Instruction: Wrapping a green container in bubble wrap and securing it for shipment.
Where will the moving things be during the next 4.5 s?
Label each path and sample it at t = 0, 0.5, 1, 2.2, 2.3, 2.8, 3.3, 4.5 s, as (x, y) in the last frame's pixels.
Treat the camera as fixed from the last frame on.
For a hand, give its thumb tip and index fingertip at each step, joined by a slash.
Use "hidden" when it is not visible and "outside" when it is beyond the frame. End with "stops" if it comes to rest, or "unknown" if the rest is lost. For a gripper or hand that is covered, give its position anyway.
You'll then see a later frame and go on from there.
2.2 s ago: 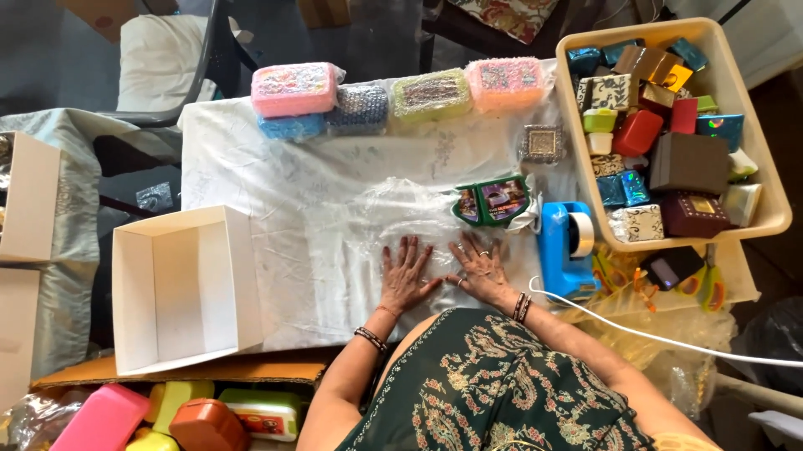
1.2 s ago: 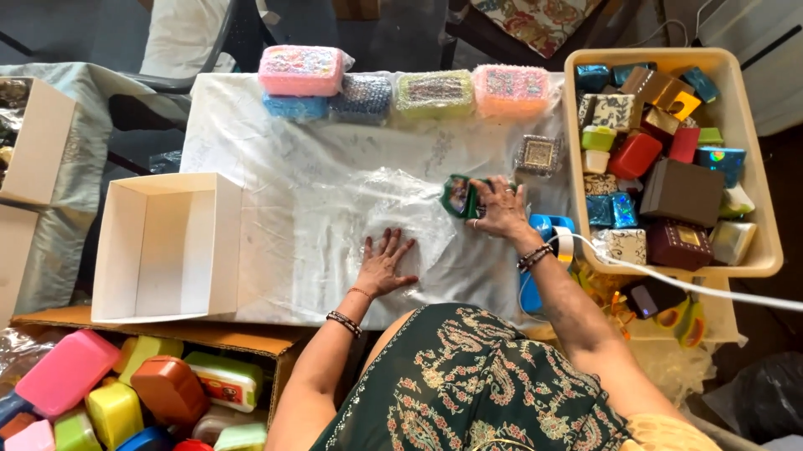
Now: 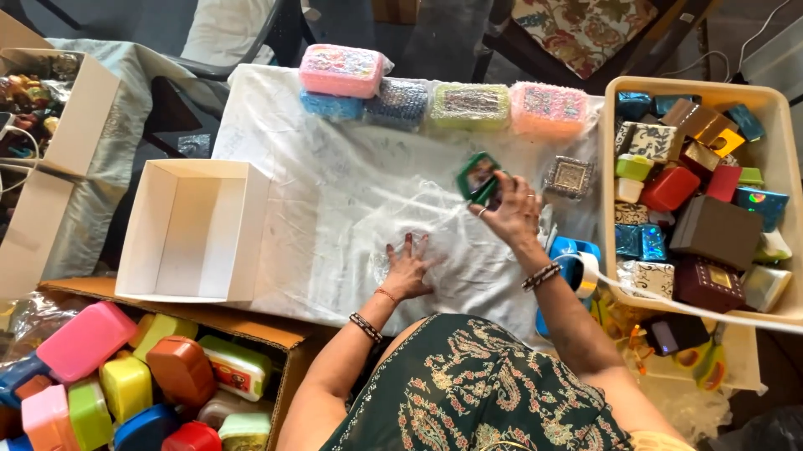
green plastic container: (484, 183) (531, 197) (531, 197) (531, 197) (531, 197) (531, 197) (531, 197) (464, 195)
left hand: (436, 294)/(445, 252) (434, 291)/(441, 257) (399, 276)/(391, 240) (376, 232)/(362, 209) (393, 227)/(391, 212) (447, 190)/(443, 164) (447, 268)/(444, 236) (443, 269)/(440, 239)
right hand: (470, 211)/(498, 170) (435, 234)/(439, 202) (467, 269)/(462, 247) (446, 274)/(446, 245) (446, 275)/(446, 246) (448, 276)/(447, 248) (448, 275)/(447, 247) (467, 223)/(481, 188)

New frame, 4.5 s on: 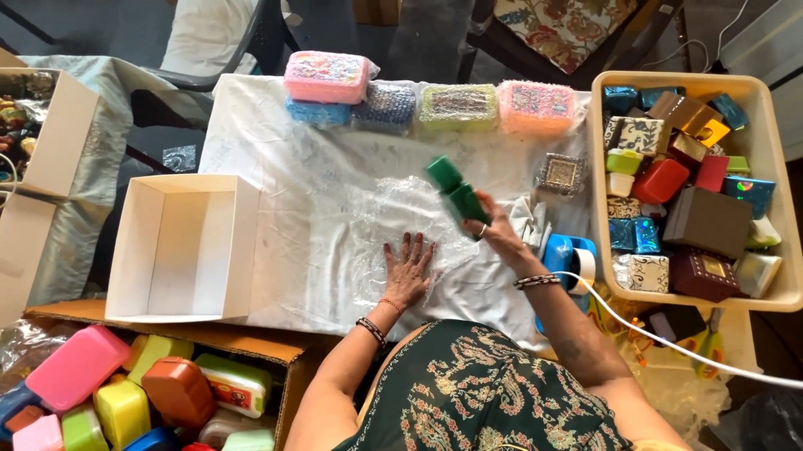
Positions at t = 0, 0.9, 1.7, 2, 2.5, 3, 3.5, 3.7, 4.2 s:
green plastic container: (458, 195) (471, 204) (419, 243) (420, 237) (421, 244) stops
clear bubble wrap sheet: (414, 241) (412, 246) (413, 241) (415, 240) (415, 240) (415, 240) (415, 235) (414, 235) (423, 224)
left hand: (439, 270)/(435, 239) (441, 267)/(448, 262) (462, 311)/(473, 283) (461, 311)/(471, 286) (451, 278)/(454, 270) (429, 263)/(421, 230) (423, 306)/(422, 287) (421, 285)/(421, 282) (420, 244)/(414, 240)
right hand: (462, 224)/(474, 188) (488, 209)/(471, 207) (439, 225)/(430, 233) (435, 234)/(437, 215) (437, 238)/(443, 223) (429, 257)/(429, 231) (430, 255)/(429, 229) (430, 255)/(428, 229) (437, 253)/(430, 234)

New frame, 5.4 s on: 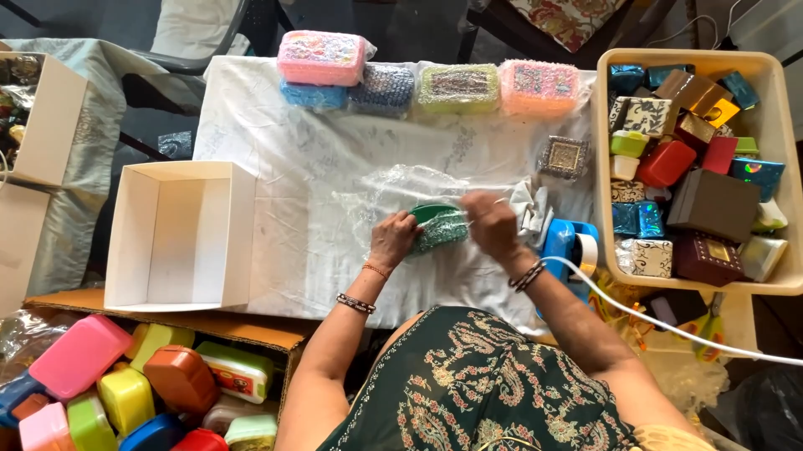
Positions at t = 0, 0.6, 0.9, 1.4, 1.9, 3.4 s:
clear bubble wrap sheet: (420, 210) (420, 208) (417, 208) (418, 203) (418, 207) (417, 229)
left hand: (422, 229)/(412, 227) (393, 235)/(393, 226) (358, 200)/(357, 197) (430, 241)/(427, 229) (432, 246)/(433, 225) (383, 234)/(388, 232)
right hand: (471, 203)/(465, 199) (435, 234)/(425, 214) (437, 233)/(426, 214) (434, 235)/(425, 206) (435, 196)/(450, 156) (442, 242)/(432, 234)

